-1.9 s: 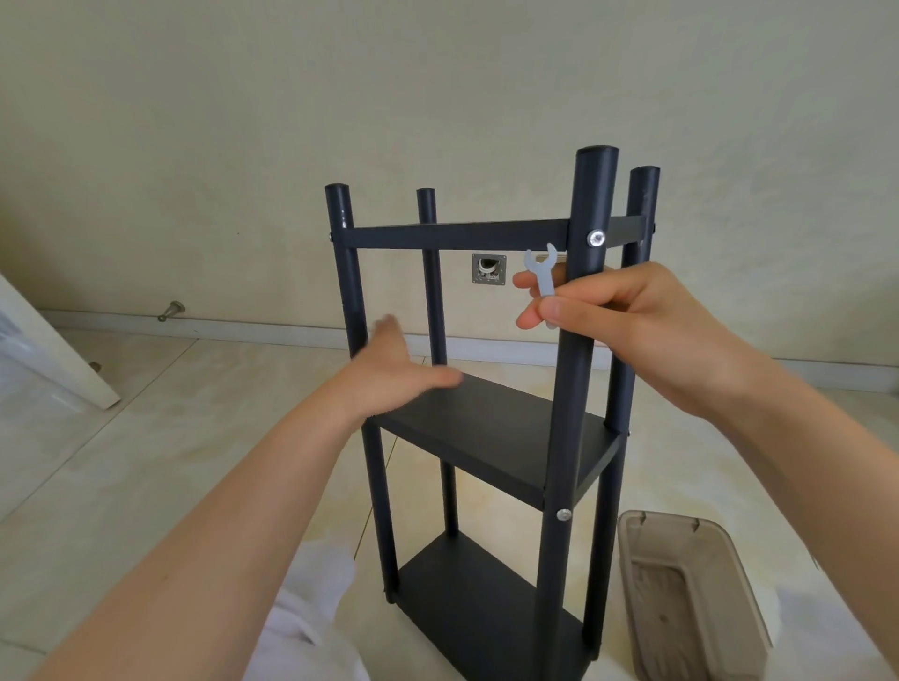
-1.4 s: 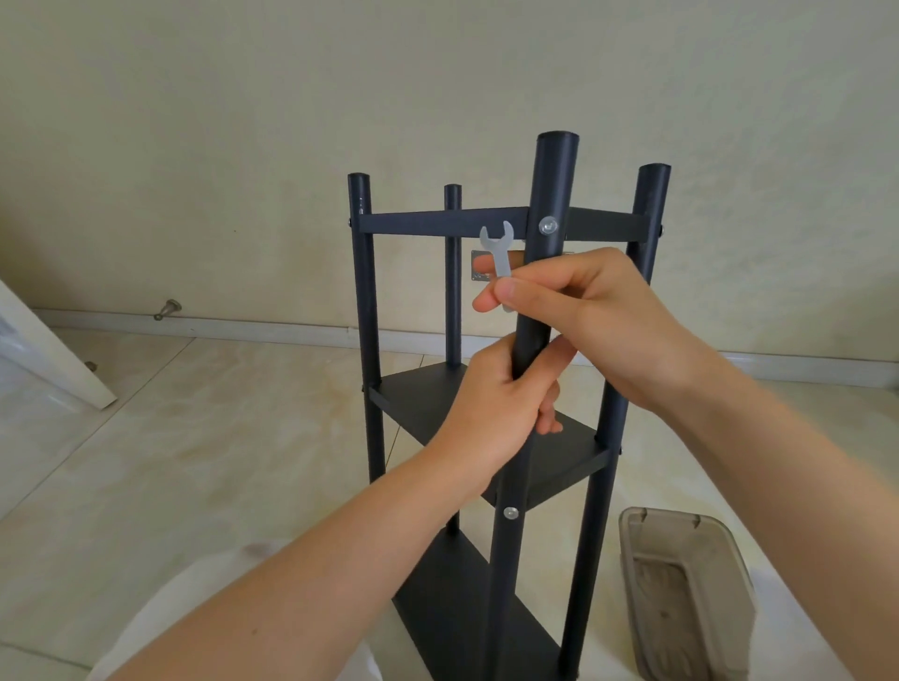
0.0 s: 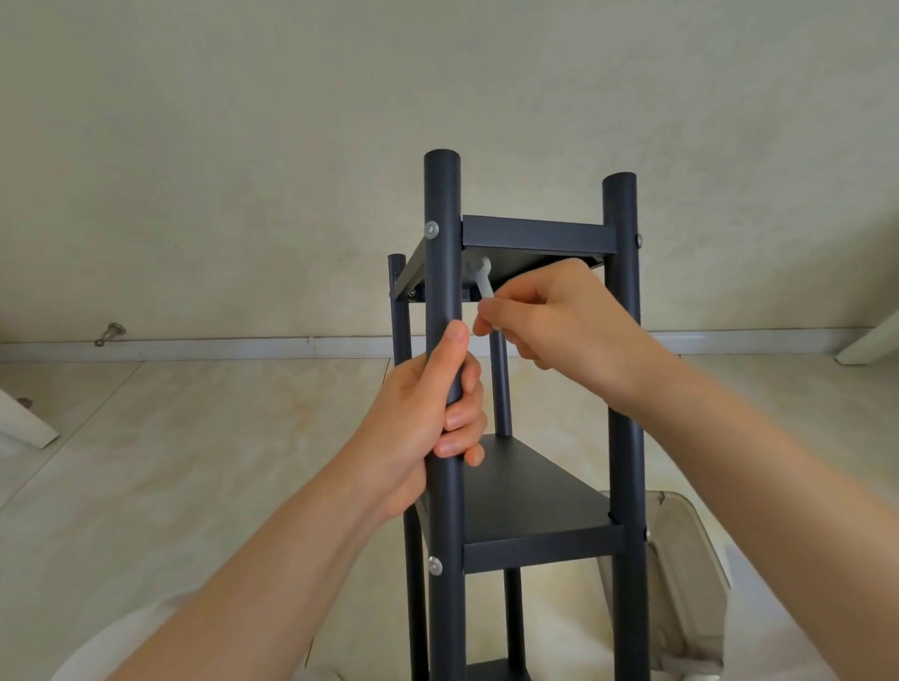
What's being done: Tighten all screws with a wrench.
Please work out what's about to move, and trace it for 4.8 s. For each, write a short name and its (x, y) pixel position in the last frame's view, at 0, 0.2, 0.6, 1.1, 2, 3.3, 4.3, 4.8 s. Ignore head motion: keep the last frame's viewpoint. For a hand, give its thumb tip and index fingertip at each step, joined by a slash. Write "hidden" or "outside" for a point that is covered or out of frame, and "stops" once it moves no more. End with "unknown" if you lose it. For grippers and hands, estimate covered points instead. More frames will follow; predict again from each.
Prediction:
small silver wrench: (486, 289) (484, 281) (481, 276) (474, 275) (502, 275) (485, 269) (497, 270) (485, 269)
left hand: (474, 323)/(474, 396) (474, 323)/(477, 398) (467, 328)/(470, 401) (474, 332)/(475, 407) (486, 335)/(486, 410) stops
right hand: (480, 304)/(478, 341) (478, 289)/(475, 327) (480, 286)/(477, 321) (470, 281)/(471, 333) (502, 278)/(511, 321) (486, 281)/(501, 327) (493, 272)/(504, 327) (485, 283)/(488, 333)

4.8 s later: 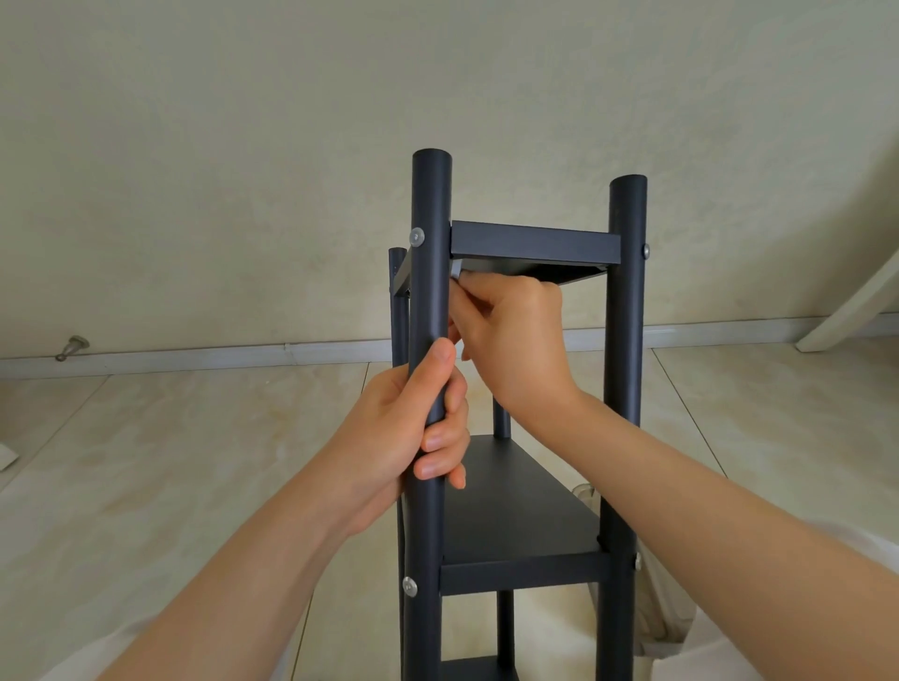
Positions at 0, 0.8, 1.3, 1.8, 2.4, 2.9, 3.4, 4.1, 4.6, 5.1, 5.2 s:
black three-tier shelf rack: (506, 503) (494, 500) (511, 501) (506, 455) (491, 438) (474, 425) (467, 433) (454, 434) (460, 435) stops
small silver wrench: (457, 271) (479, 300) (471, 269) (462, 214) (462, 204) (460, 283) (503, 461) (448, 460) (451, 453) (440, 452) (439, 451)
left hand: (461, 341)/(464, 415) (452, 336)/(446, 397) (511, 363)/(480, 405) (518, 346)/(503, 347) (478, 547)/(487, 546) (459, 500)/(476, 517) (434, 489)/(453, 501) (417, 486)/(441, 506) (418, 489)/(439, 499) (418, 491)/(438, 512) (416, 492)/(438, 519)
right hand: (458, 284)/(462, 334) (479, 311)/(482, 354) (464, 291)/(447, 322) (456, 249)/(434, 253) (458, 239)/(435, 241) (455, 308)/(438, 320) (498, 476)/(481, 488) (458, 472)/(446, 497) (452, 462)/(439, 476) (441, 461)/(439, 486) (440, 461)/(437, 487)

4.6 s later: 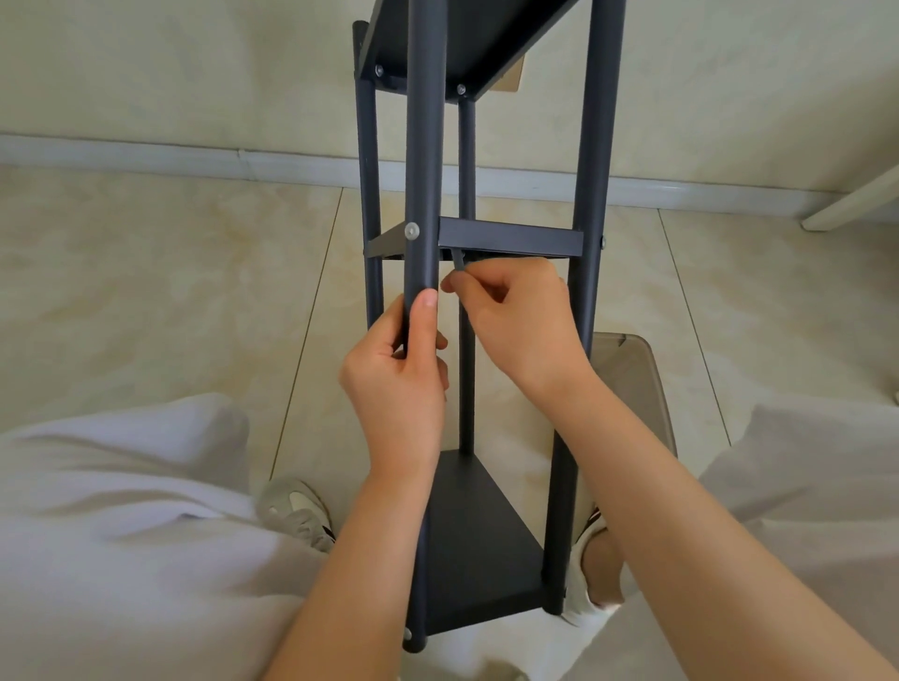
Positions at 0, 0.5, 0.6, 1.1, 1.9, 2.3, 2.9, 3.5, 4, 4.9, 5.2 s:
small silver wrench: (459, 263) (445, 261) (442, 261) (463, 287) (460, 267) (454, 265) (434, 276) (456, 269) (445, 266) (448, 297) (502, 303)
left hand: (419, 296)/(439, 313) (419, 298)/(438, 326) (417, 298)/(439, 332) (415, 300)/(440, 332) (422, 302)/(441, 328) (415, 301)/(439, 329) (403, 300)/(429, 349) (410, 302)/(437, 335) (408, 301)/(435, 342) (399, 300)/(429, 343) (420, 303)/(433, 330)
right hand: (459, 272)/(441, 288) (445, 272)/(438, 301) (443, 272)/(437, 302) (466, 300)/(452, 329) (457, 271)/(454, 313) (454, 273)/(449, 306) (437, 293)/(439, 336) (453, 276)/(451, 311) (450, 269)/(451, 312) (449, 310)/(451, 349) (503, 319)/(496, 345)

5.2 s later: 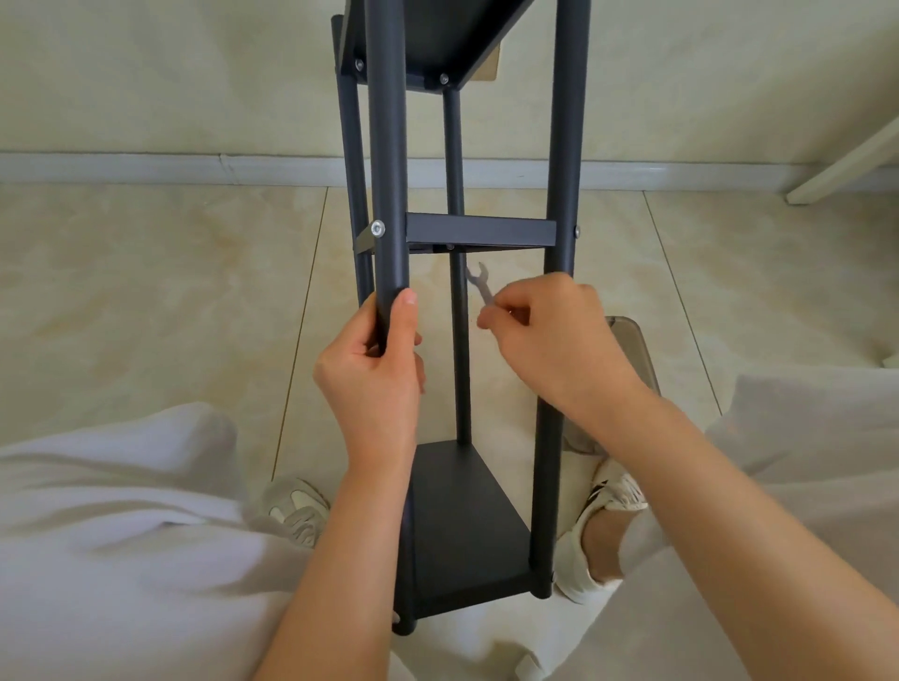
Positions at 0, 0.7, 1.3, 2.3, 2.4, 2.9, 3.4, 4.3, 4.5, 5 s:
black three-tier shelf rack: (452, 234) (461, 229) (481, 238) (479, 248) (475, 242) (455, 214) (472, 218) (444, 226) (442, 227) (415, 231)
small silver wrench: (485, 291) (556, 138) (521, 93) (456, 125) (453, 115) (460, 135) (493, 307) (448, 289) (436, 285) (391, 269)
left hand: (403, 295)/(418, 320) (422, 301)/(419, 303) (380, 304)/(389, 328) (496, 320)/(475, 329) (494, 316)/(476, 334) (478, 287)/(454, 303) (460, 281)/(457, 280) (406, 281)/(430, 313) (394, 275)/(416, 303) (347, 280)/(370, 302)
right hand: (487, 306)/(482, 332) (547, 163)/(536, 182) (517, 132)/(492, 140) (462, 152)/(437, 150) (457, 142)/(435, 142) (464, 165)/(446, 174) (501, 308)/(494, 318) (449, 301)/(434, 316) (440, 299)/(422, 316) (391, 287)/(379, 313)

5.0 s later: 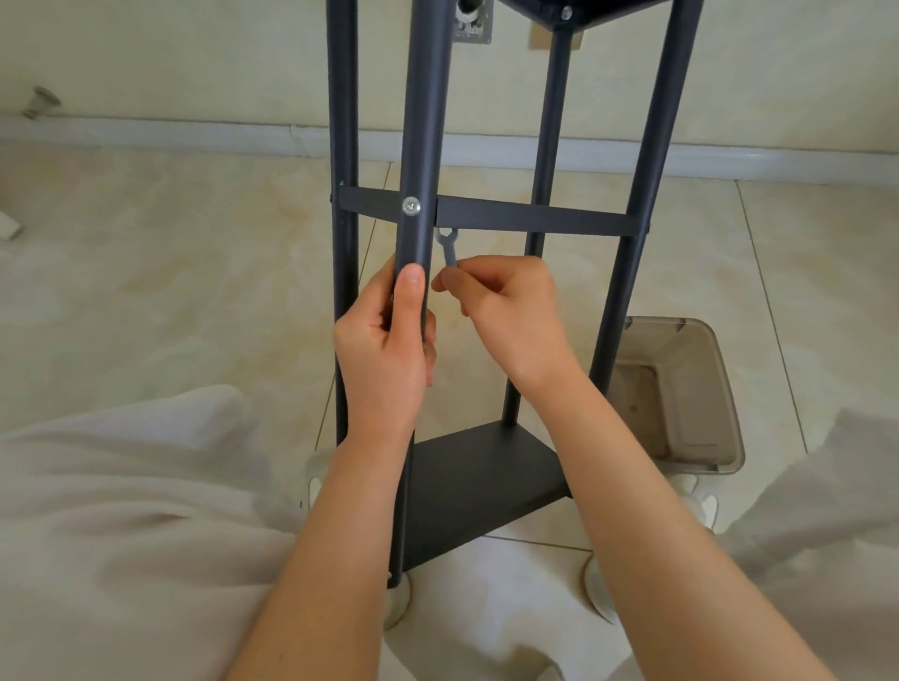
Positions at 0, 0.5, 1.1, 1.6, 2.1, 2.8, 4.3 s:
black three-tier shelf rack: (480, 213) (480, 215) (482, 225) (499, 230) stops
left hand: (403, 263)/(425, 288) (407, 264)/(431, 287) (394, 275)/(418, 300) (401, 274)/(433, 312) (403, 280)/(422, 305) (405, 278)/(424, 293) (416, 281)/(422, 264)
right hand: (448, 273)/(433, 300) (447, 248)/(435, 278) (431, 256)/(432, 296) (432, 270)/(436, 310) (449, 267)/(437, 295) (436, 259)/(431, 291) (447, 261)/(454, 307)

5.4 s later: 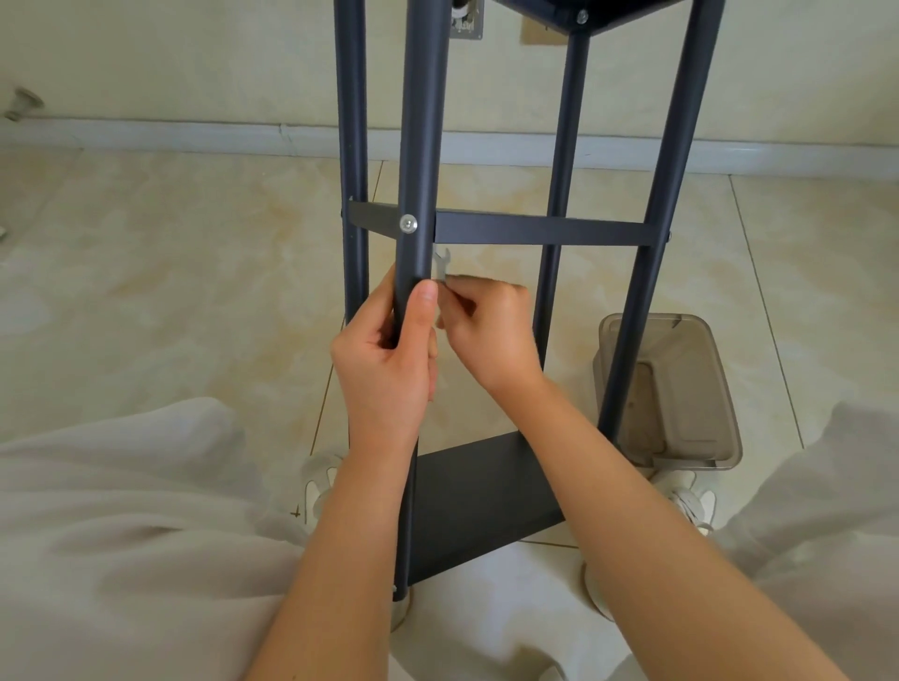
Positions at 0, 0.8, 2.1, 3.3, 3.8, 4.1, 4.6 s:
black three-tier shelf rack: (492, 227) (495, 230) (506, 207) (571, 167) (543, 195) (521, 194) (509, 183)
small silver wrench: (441, 270) (638, 211) outside outside outside outside (537, 227)
left hand: (414, 281)/(426, 276) (425, 292)/(430, 284) (347, 284)/(353, 320) (569, 270)/(572, 305) (522, 299)/(526, 340) (496, 292)/(507, 327) (457, 266)/(443, 249)
right hand: (443, 282)/(448, 319) (627, 232)/(638, 232) (668, 21)/(640, 54) outside (465, 30)/(454, 35) (460, 35)/(433, 53) (529, 248)/(508, 256)

